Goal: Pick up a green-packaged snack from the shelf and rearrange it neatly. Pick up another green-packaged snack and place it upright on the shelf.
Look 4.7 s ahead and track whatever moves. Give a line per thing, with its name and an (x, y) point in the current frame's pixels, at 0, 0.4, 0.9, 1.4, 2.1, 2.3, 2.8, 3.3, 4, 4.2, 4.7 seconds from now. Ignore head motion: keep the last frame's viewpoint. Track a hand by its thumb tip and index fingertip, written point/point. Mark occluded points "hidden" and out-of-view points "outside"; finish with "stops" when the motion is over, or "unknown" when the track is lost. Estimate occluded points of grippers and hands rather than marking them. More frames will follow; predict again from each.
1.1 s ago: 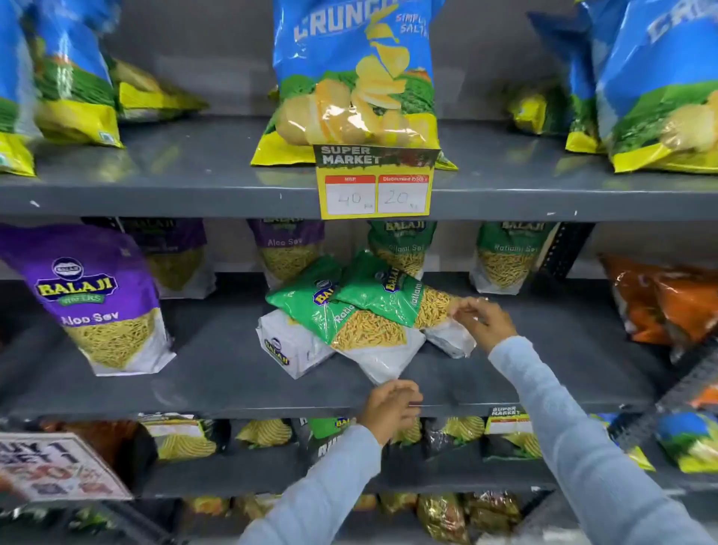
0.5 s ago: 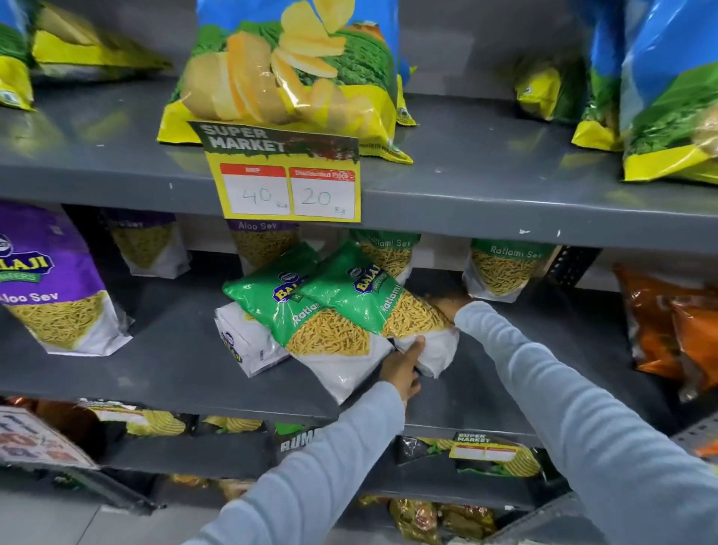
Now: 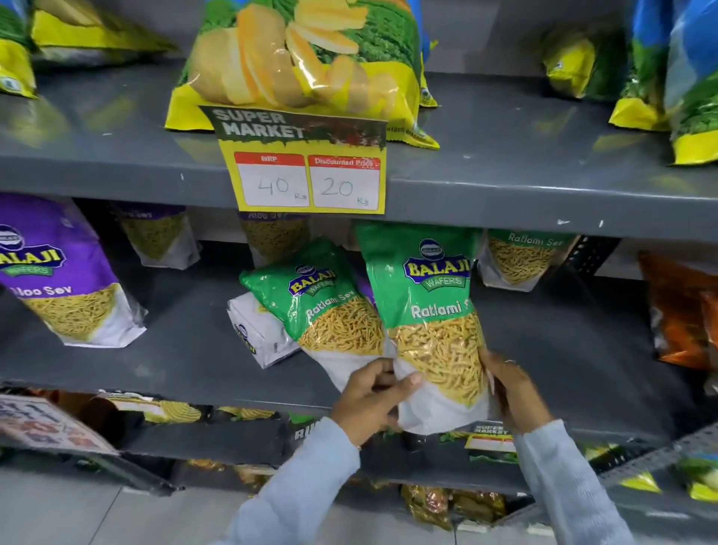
green Balaji Ratlami Sev packet: (432, 320) (395, 331) (445, 329) (574, 317) (589, 327) stops
green Balaji Ratlami Sev packet: (326, 315) (326, 315) (326, 315) (326, 315) (326, 315) (326, 315) (331, 315) (343, 316) (401, 309) (408, 300) (416, 295)
left hand: (422, 377)/(416, 377) (351, 380)/(370, 380) (431, 426)/(419, 370) (546, 388)/(523, 338) (527, 395)/(508, 350) (461, 381)/(468, 374) (345, 362)/(342, 362) (328, 389)/(329, 365) (355, 372)/(346, 326) (372, 360)/(372, 322) (369, 358)/(363, 323)
right hand: (476, 353)/(464, 357) (436, 407)/(432, 380) (482, 405)/(478, 371) (559, 391)/(583, 352) (571, 407)/(595, 393) (537, 404)/(539, 405) (368, 312)/(370, 324) (386, 365)/(378, 353) (414, 377)/(421, 337) (423, 369)/(434, 331) (420, 370)/(442, 348)

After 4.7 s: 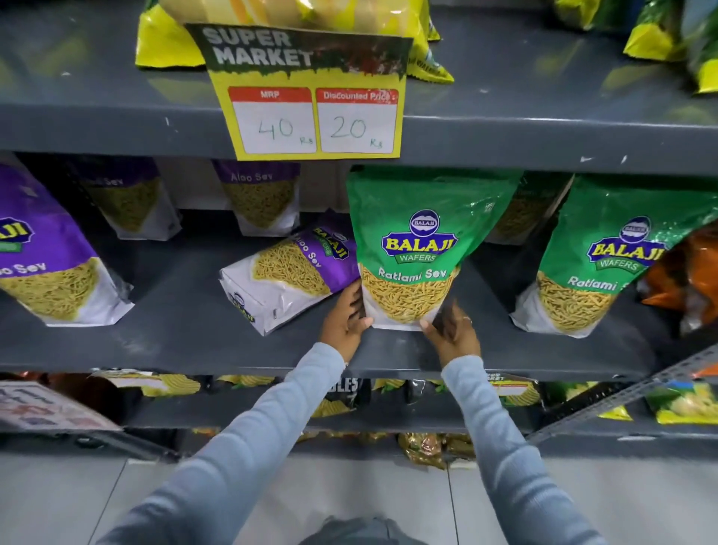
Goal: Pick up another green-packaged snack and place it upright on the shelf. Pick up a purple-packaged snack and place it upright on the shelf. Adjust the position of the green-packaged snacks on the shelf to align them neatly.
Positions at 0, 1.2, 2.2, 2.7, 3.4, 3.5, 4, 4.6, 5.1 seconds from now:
purple Balaji Aloo Sev packet: (293, 273) (277, 289) (230, 291) (247, 242) (218, 244) (219, 244) (222, 243) (216, 249) (216, 249)
left hand: (371, 318)/(361, 284) (249, 299)/(239, 296) (226, 387)/(218, 360) (234, 313)/(219, 285) (214, 328)/(197, 301) (215, 327)/(200, 303) (222, 325)/(208, 305) (354, 357)/(330, 313) (377, 321)/(348, 298)
right hand: (421, 326)/(441, 303) (271, 323)/(292, 332) (290, 394)/(298, 350) (277, 316)/(293, 278) (262, 329)/(275, 289) (261, 330)/(274, 290) (261, 327)/(277, 286) (413, 350)/(444, 328) (398, 324)/(426, 304)

